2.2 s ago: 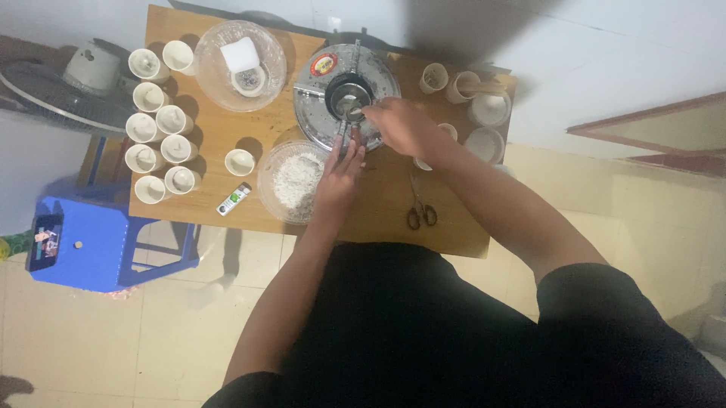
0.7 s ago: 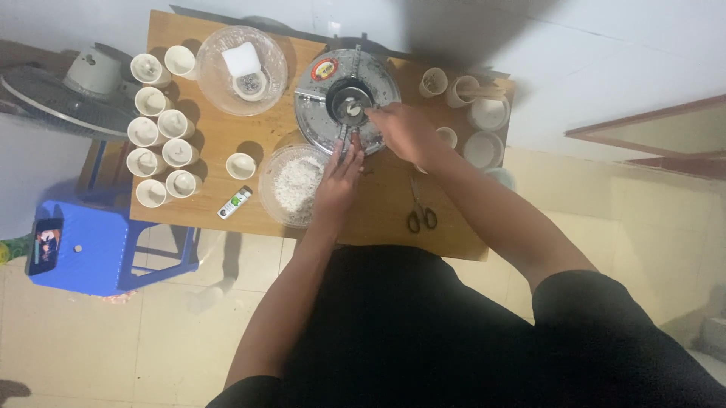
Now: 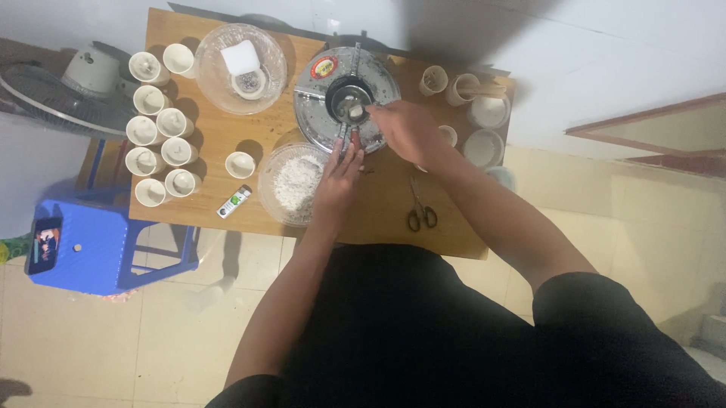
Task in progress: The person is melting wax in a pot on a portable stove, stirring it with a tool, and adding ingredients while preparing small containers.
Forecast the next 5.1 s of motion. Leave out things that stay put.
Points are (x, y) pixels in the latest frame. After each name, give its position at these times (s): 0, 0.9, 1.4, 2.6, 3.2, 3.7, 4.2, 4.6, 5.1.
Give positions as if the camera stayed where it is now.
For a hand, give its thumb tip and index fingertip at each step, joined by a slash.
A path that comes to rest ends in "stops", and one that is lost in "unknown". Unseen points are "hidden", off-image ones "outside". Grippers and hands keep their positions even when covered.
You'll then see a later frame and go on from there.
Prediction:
metal spoon: (368, 109) (376, 110) (368, 118) (370, 116) (374, 115) (375, 109) (369, 122) (397, 134) (433, 116)
left hand: (361, 170)/(362, 153) (363, 169)/(363, 154) (362, 167)/(362, 151) (363, 167)/(363, 152) (360, 167)/(361, 151) (360, 168)/(361, 152) (352, 178)/(362, 153) (343, 178)/(355, 157) (356, 174)/(364, 154)
right hand: (376, 122)/(373, 114) (392, 118)/(403, 134) (378, 121)/(388, 137) (372, 131)/(385, 144) (377, 131)/(381, 133) (383, 125)/(394, 135) (376, 129)/(387, 144) (395, 134)/(393, 133) (429, 111)/(427, 127)

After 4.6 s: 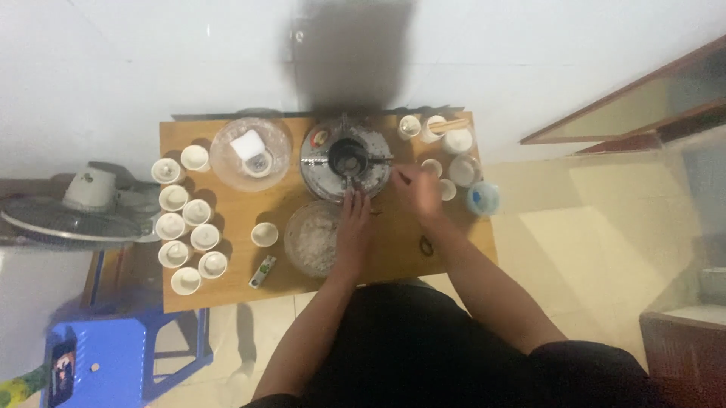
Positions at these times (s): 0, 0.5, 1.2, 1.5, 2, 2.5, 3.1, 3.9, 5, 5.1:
metal spoon: (397, 173) (425, 151) (430, 163) (447, 182) (474, 195) (413, 145) (392, 129) (408, 181) (412, 170) (417, 168)
left hand: (360, 222)/(365, 201) (369, 215)/(372, 197) (373, 211)/(374, 196) (380, 208)/(377, 196) (372, 213)/(370, 196) (373, 212)/(374, 197) (379, 208)/(377, 195) (375, 207)/(374, 190) stops
right hand: (395, 174)/(392, 173) (421, 148)/(422, 161) (441, 170)/(435, 177) (459, 195)/(452, 198) (471, 215)/(465, 214) (415, 142)/(410, 143) (402, 144)/(399, 148) (414, 192)/(412, 188) (418, 186)/(416, 184) (422, 183)/(418, 181)

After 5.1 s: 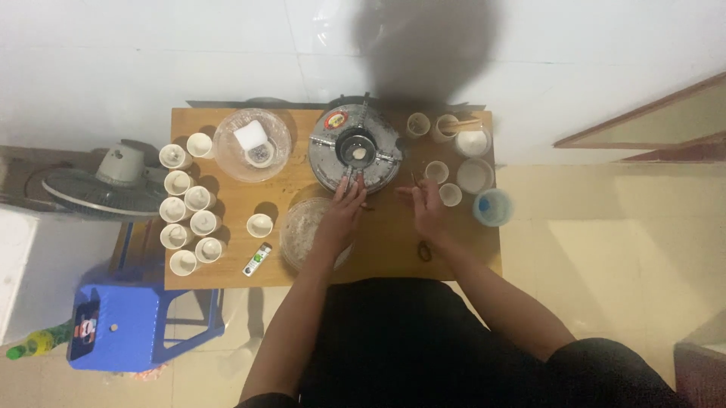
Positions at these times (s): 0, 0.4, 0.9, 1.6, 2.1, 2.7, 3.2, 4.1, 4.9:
metal spoon: (410, 171) (379, 171) (417, 174) (423, 174) (403, 152) (386, 134) (380, 138) (379, 138) (371, 153)
left hand: (360, 205)/(366, 190) (360, 205)/(367, 191) (355, 217)/(361, 203) (356, 211)/(363, 191) (360, 205)/(356, 184) (363, 211)/(357, 204) stops
right hand: (413, 188)/(411, 184) (382, 185)/(383, 184) (421, 193)/(417, 189) (421, 185)/(419, 185) (415, 166)/(411, 164) (401, 143)/(400, 143) (392, 144)/(396, 149) (390, 141)/(395, 150) (387, 155)/(394, 162)

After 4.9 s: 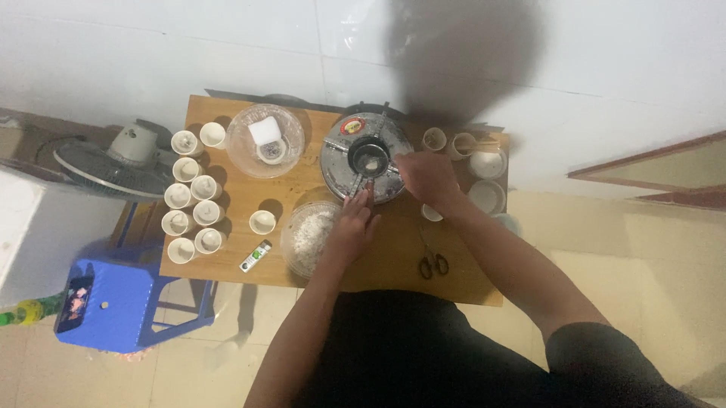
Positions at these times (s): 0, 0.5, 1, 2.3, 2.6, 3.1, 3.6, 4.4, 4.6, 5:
metal spoon: (388, 162) (392, 165) (391, 164) (390, 167) (388, 166) (392, 164) (396, 183) (409, 192) (412, 186) (424, 190)
right hand: (405, 166)/(411, 174) (406, 157)/(409, 169) (409, 164)/(411, 175) (407, 168)/(411, 177) (402, 168)/(407, 178) (406, 165)/(411, 173) (404, 196)/(409, 204) (417, 209)/(407, 215) (421, 207)/(414, 208) (439, 211)/(430, 218)

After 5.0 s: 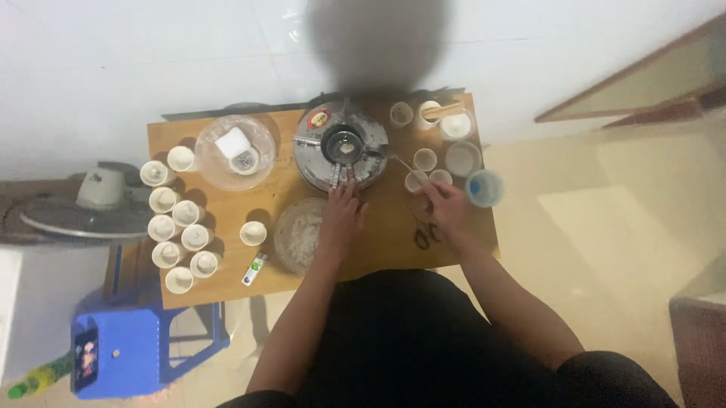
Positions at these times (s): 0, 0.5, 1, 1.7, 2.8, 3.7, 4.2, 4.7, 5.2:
metal spoon: (404, 164) (406, 151) (404, 154) (381, 150) (363, 159) (363, 154) (363, 155) (363, 154) (354, 153)
left hand: (369, 203)/(357, 203) (374, 205)/(359, 205) (378, 208)/(362, 209) (381, 210)/(367, 212) (385, 212)/(375, 206) stops
right hand: (422, 181)/(415, 189) (424, 163)/(417, 166) (426, 169)/(419, 173) (390, 148)/(386, 157) (374, 160)/(384, 169) (373, 154)/(384, 166) (375, 155)/(384, 167) (376, 157)/(385, 168) (365, 159)/(376, 170)

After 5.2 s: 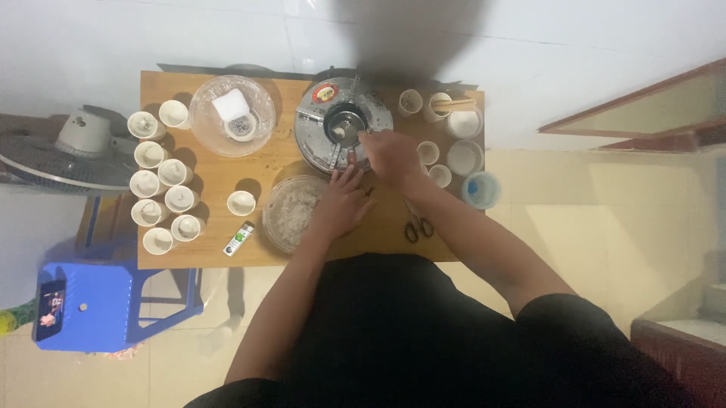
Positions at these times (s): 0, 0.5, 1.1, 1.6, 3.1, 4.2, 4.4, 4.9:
right hand: (366, 141)/(376, 154) (380, 139)/(384, 143) (376, 140)/(387, 146) (376, 135)/(382, 143) (383, 134)/(383, 148) (376, 139)/(383, 148) (373, 142)/(377, 145) (379, 137)/(383, 148)

